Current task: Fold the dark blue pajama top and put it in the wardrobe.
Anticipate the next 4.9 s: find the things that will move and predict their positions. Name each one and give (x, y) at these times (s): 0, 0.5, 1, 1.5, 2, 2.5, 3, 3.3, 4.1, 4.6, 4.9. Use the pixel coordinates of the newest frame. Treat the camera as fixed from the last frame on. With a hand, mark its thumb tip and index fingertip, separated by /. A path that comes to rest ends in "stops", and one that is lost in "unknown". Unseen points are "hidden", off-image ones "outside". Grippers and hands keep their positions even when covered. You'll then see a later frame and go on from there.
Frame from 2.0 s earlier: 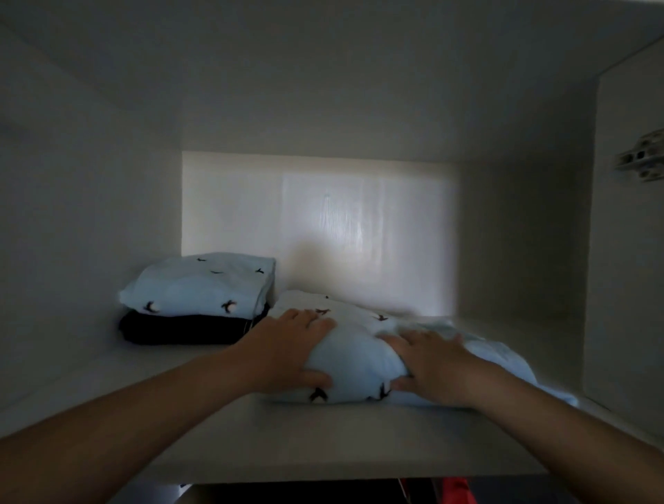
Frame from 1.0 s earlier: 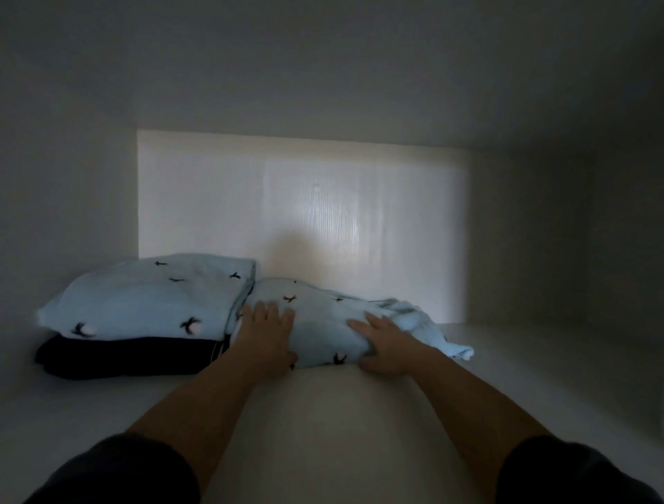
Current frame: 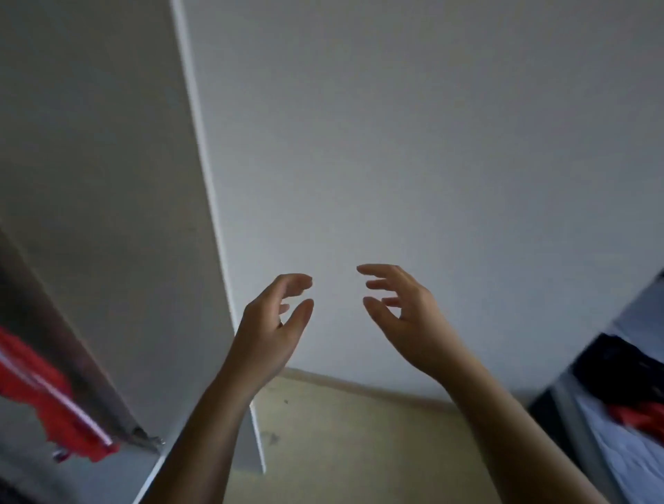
dark blue velvet pajama top: (622, 372) (622, 372) (622, 372) (622, 372) (622, 372) (647, 366) outside outside outside outside outside
left hand: (310, 300)/(317, 282) (648, 327)/(652, 320) outside outside (640, 363)/(635, 344) (640, 343)/(647, 347) outside outside outside outside outside
right hand: (364, 296)/(354, 268) outside outside outside outside outside outside outside outside outside outside

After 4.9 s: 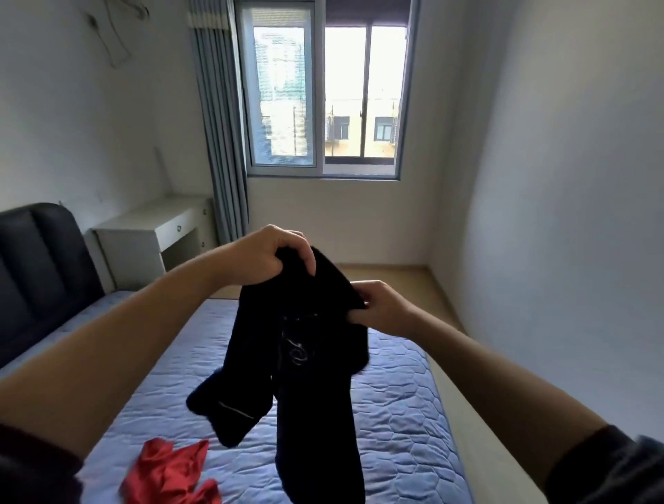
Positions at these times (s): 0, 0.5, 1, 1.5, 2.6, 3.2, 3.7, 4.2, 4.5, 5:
dark blue velvet pajama top: (306, 358) (311, 367) (343, 346) (333, 388) (359, 377) (369, 382) (369, 381) (354, 380) (347, 406) (329, 463)
left hand: (268, 266)/(312, 274) (257, 235)/(259, 239) (239, 236)/(245, 238) (322, 312)/(320, 304) (369, 283)/(354, 277) (373, 306)/(364, 292) (298, 293)/(296, 300) (267, 269)/(256, 266) (245, 297)/(256, 296) (289, 366)/(285, 359)
right hand: (348, 314)/(349, 305) (358, 319)/(366, 318) (410, 269)/(424, 262) (376, 290)/(357, 290) (398, 278)/(386, 273) (403, 266)/(388, 261) (476, 261)/(460, 258) (482, 240)/(477, 251) (471, 285)/(450, 288) (396, 367)/(392, 363)

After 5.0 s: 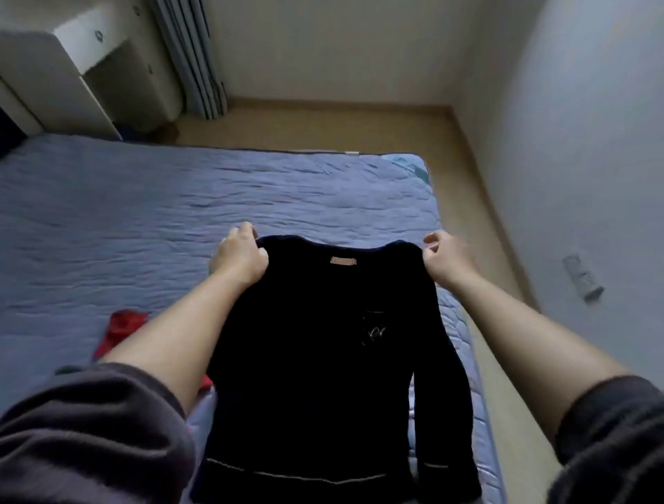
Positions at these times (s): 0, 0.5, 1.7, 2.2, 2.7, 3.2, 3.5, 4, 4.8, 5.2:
dark blue velvet pajama top: (324, 369) (314, 400) (315, 402) (313, 389) (273, 370) (272, 367) (225, 355) (267, 366) (314, 404) (319, 405)
left hand: (259, 248)/(254, 237) (237, 481)/(212, 460) (208, 440)/(201, 430) (233, 370)/(226, 376) (130, 338)/(134, 321) (137, 361)/(132, 359) (39, 350)/(48, 334) (105, 377)/(91, 367) (255, 432)/(231, 413) (227, 463)/(218, 479)
right hand: (429, 251)/(422, 243) (382, 463)/(405, 446) (344, 443)/(346, 412) (239, 376)/(242, 349) (230, 370)/(233, 348) (194, 367)/(192, 338) (180, 355)/(179, 327) (182, 372)/(184, 350) (345, 427)/(344, 400) (332, 451)/(327, 417)

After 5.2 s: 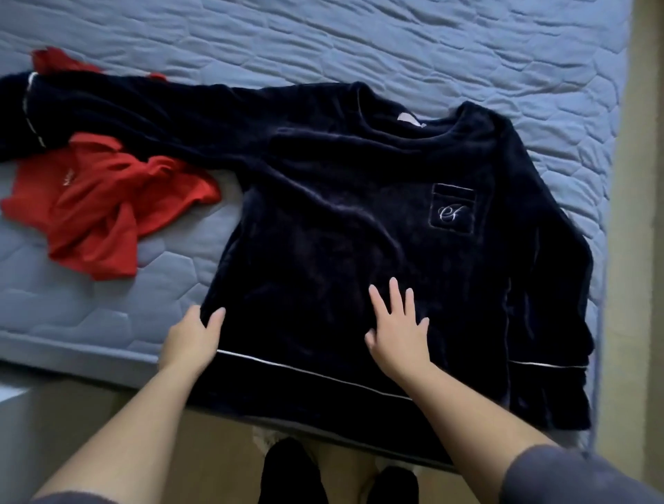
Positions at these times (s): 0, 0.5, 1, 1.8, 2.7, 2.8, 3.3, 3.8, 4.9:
dark blue velvet pajama top: (363, 265) (354, 263) (342, 262) (369, 297) (375, 274) (403, 274) (514, 257) (617, 186) (635, 183)
left hand: (220, 309)/(206, 324) (158, 384)/(155, 392) (169, 354)/(165, 356) (250, 393)/(262, 376) (463, 370)/(462, 371) (475, 367)/(475, 369) (635, 295)/(633, 301) (615, 202)/(607, 195) (595, 217)/(580, 181)
right hand: (373, 328)/(374, 284) (292, 354)/(281, 319) (334, 360)/(319, 320) (526, 452)/(508, 403) (550, 400)/(556, 400) (583, 405)/(584, 404) outside outside outside

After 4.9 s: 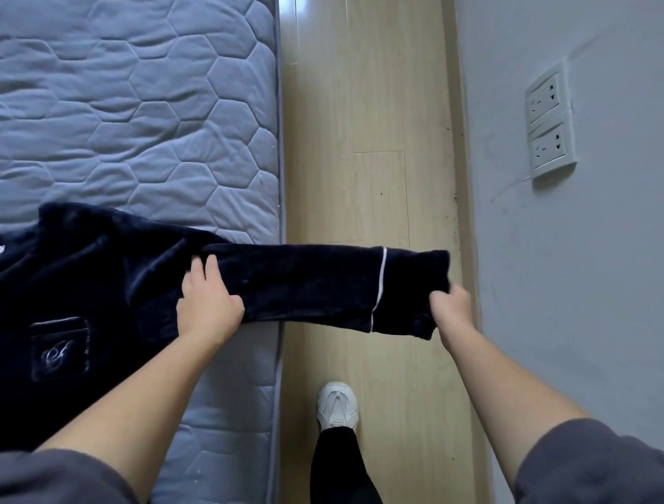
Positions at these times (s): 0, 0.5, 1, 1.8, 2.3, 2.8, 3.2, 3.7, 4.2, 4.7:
dark blue velvet pajama top: (88, 338) (92, 326) (98, 304) (90, 302) (119, 317) (105, 325) (100, 315) (106, 308) (82, 311) outside
left hand: (228, 298)/(210, 254) (235, 271)/(215, 241) (214, 273)/(210, 239) (207, 265)/(205, 226) (185, 216)/(182, 216) (294, 337)/(309, 287) (268, 333)/(284, 285) (270, 328)/(279, 287) (308, 281)/(307, 270) (235, 268)/(226, 269)
right hand: (438, 304)/(426, 288) (421, 289)/(418, 290) (418, 312)/(407, 302) (440, 285)/(439, 285) (443, 303)/(434, 285) (446, 318)/(435, 306) (350, 341)/(344, 342) (317, 286)/(310, 288) (388, 287)/(394, 270) (219, 365)/(192, 304)

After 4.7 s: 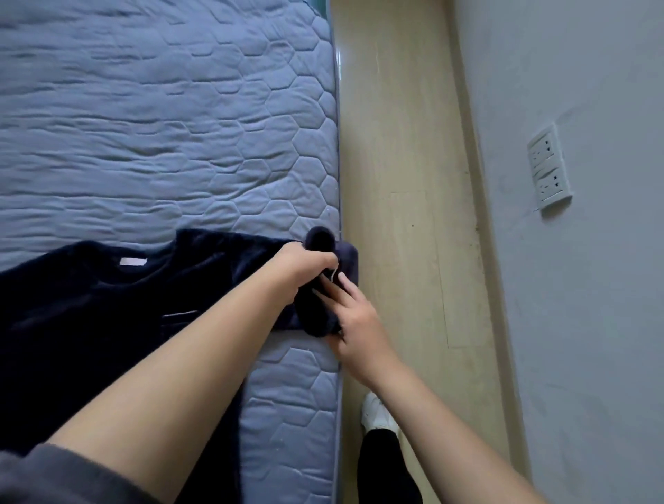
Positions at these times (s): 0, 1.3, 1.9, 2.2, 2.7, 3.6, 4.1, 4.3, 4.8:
dark blue velvet pajama top: (104, 343) (95, 388) (110, 390) (110, 390) (77, 419) outside outside outside (1, 453)
left hand: (337, 261)/(325, 264) (154, 373)/(139, 336) (165, 356)/(144, 331) (109, 407)/(87, 381) (37, 435)/(32, 435) outside outside outside outside
right hand: (327, 324)/(312, 282) (228, 322)/(229, 317) (212, 308)/(208, 278) (188, 341)/(189, 308) (103, 432)/(99, 396) outside outside outside outside

